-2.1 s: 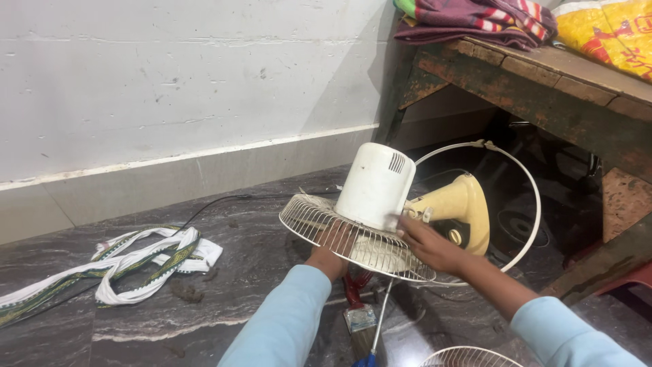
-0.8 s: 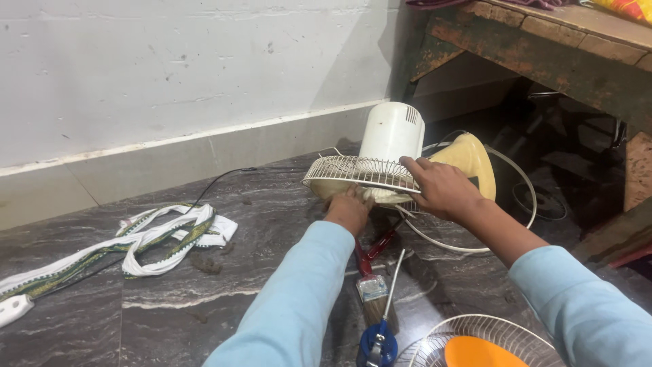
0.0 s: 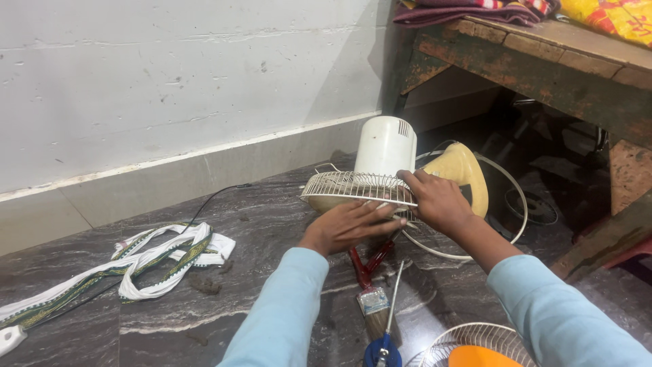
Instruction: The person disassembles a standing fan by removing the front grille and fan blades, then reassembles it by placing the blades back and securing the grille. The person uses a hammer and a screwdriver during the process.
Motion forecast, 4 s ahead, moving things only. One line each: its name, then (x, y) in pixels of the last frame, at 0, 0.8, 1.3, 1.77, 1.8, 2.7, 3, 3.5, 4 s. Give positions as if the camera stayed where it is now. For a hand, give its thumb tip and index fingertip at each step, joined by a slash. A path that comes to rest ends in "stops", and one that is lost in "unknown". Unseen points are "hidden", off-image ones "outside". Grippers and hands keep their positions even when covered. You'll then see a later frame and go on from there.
left hand: (364, 220)/(404, 221) (346, 231)/(367, 211) (354, 233)/(368, 207) (359, 228)/(373, 204) (359, 226)/(372, 204) (366, 235)/(367, 227) (370, 231)/(371, 226) (369, 221)/(371, 217) (368, 226)/(370, 223)
right hand: (403, 192)/(401, 172) (404, 218)/(398, 184) (400, 215)/(397, 186) (410, 217)/(404, 184) (412, 217)/(405, 184) (433, 217)/(410, 185) (434, 218)/(412, 185) (431, 216)/(414, 184) (415, 222)/(409, 185)

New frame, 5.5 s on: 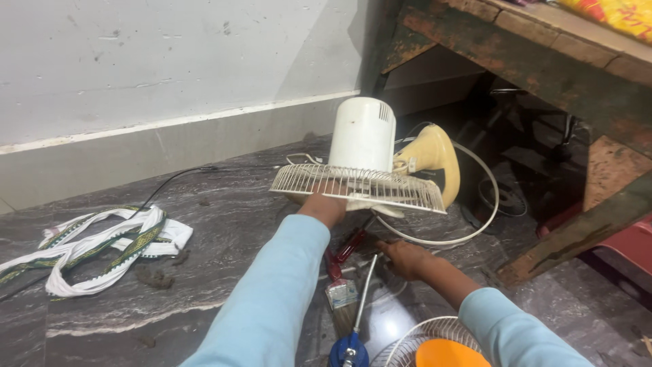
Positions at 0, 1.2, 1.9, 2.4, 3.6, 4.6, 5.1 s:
white fan with yellow base: (364, 171) (363, 179) (365, 170) (341, 200) (335, 204) stops
red-handled screwdriver: (349, 245) (385, 246) (397, 278) stops
left hand: (338, 203)/(340, 198) (338, 213)/(339, 206) (346, 203)/(344, 194) (316, 189)/(308, 190) (428, 266)/(426, 262) (455, 331)/(454, 328) (437, 349)/(438, 338)
right hand: (388, 265)/(376, 240) (364, 277)/(372, 265) (388, 221)/(395, 202) (367, 250)/(367, 221) (499, 310)/(487, 258) outside/(507, 337) outside

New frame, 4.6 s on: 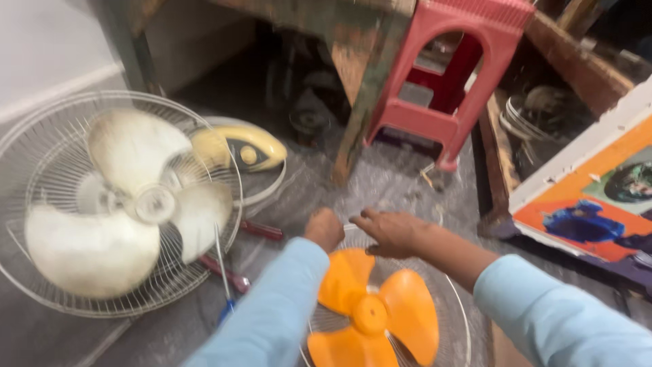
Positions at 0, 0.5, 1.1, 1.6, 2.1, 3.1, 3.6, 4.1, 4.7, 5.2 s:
orange fan blade: (371, 313) (371, 313) (375, 307) (443, 203) (395, 233) (337, 288) (352, 303) (348, 311) (358, 310) (359, 294)
round wire front grille: (387, 306) (387, 306) (387, 306) (375, 311) (357, 296) (345, 265) (354, 287) (353, 308) (342, 315) (339, 318)
left hand: (328, 237)/(327, 236) (320, 258)/(318, 251) (295, 309)/(315, 284) (285, 283)/(259, 250) (273, 297)/(273, 290) (277, 260)/(276, 254) (270, 265)/(268, 264) (328, 342)/(355, 317) (324, 339)/(353, 312) (316, 308)/(351, 306)
right hand: (370, 255)/(353, 220) (398, 294)/(376, 261) (376, 327)/(351, 275) (422, 216)/(416, 219) (388, 258)/(401, 255) (354, 256)/(330, 243) (388, 283)/(371, 260) (423, 317)/(399, 294) (417, 330)/(390, 301) (420, 343)/(402, 311)

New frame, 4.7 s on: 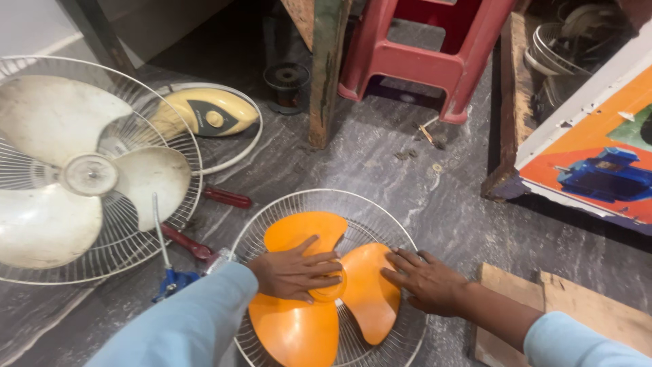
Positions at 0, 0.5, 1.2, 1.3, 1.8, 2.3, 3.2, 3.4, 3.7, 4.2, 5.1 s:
white fan with yellow base: (87, 168) (87, 168) (87, 168) (87, 168) (87, 168) (87, 168) (87, 168) (87, 165) (100, 163) (110, 163) (121, 159)
orange fan blade: (326, 280) (328, 264) (256, 217) stops
round wire front grille: (328, 282) (322, 286) (259, 209) stops
white blade cap nut: hidden hidden hidden hidden outside outside (93, 222) (158, 179) (168, 164) (186, 155) (161, 159)
left hand: (311, 305)/(340, 280) (304, 275)/(339, 273) (171, 236)/(183, 208) (86, 273)/(106, 233) outside outside (125, 278)/(119, 269) (125, 201)/(124, 184) (151, 193)/(156, 168) (160, 193)/(160, 167) (165, 206)/(160, 174)
right hand: (410, 298)/(382, 269) (411, 311)/(395, 279) (193, 241)/(162, 207) (129, 258)/(74, 228) outside outside (123, 221)/(98, 211) (174, 185)/(159, 167) (180, 171)/(179, 153) (192, 160)/(192, 143) (177, 167)/(170, 151)

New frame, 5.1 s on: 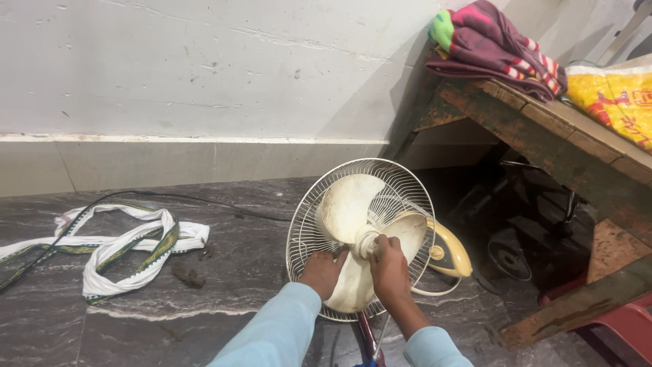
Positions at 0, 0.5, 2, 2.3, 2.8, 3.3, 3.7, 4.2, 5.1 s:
right hand: (371, 257)/(376, 242) (370, 240)/(385, 252) (369, 255)/(377, 241) (370, 260)/(379, 245) (370, 258)/(377, 245) (368, 260)/(369, 248) (365, 253)/(384, 235) (361, 256)/(382, 242) (364, 254)/(380, 234)

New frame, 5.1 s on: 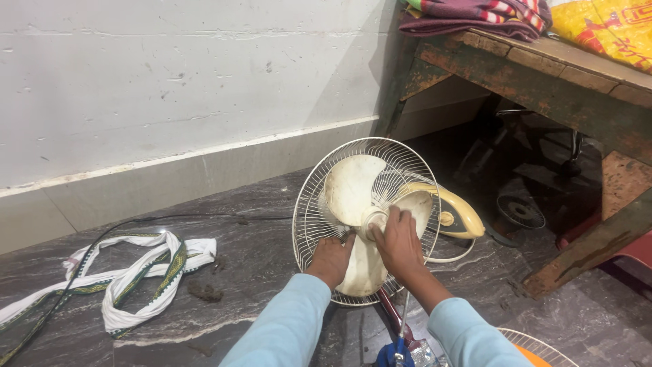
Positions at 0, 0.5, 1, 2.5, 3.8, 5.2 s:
right hand: (375, 233)/(387, 211) (384, 234)/(371, 222) (372, 240)/(367, 226) (378, 231)/(382, 224) (374, 219)/(377, 240) (377, 250)/(394, 238)

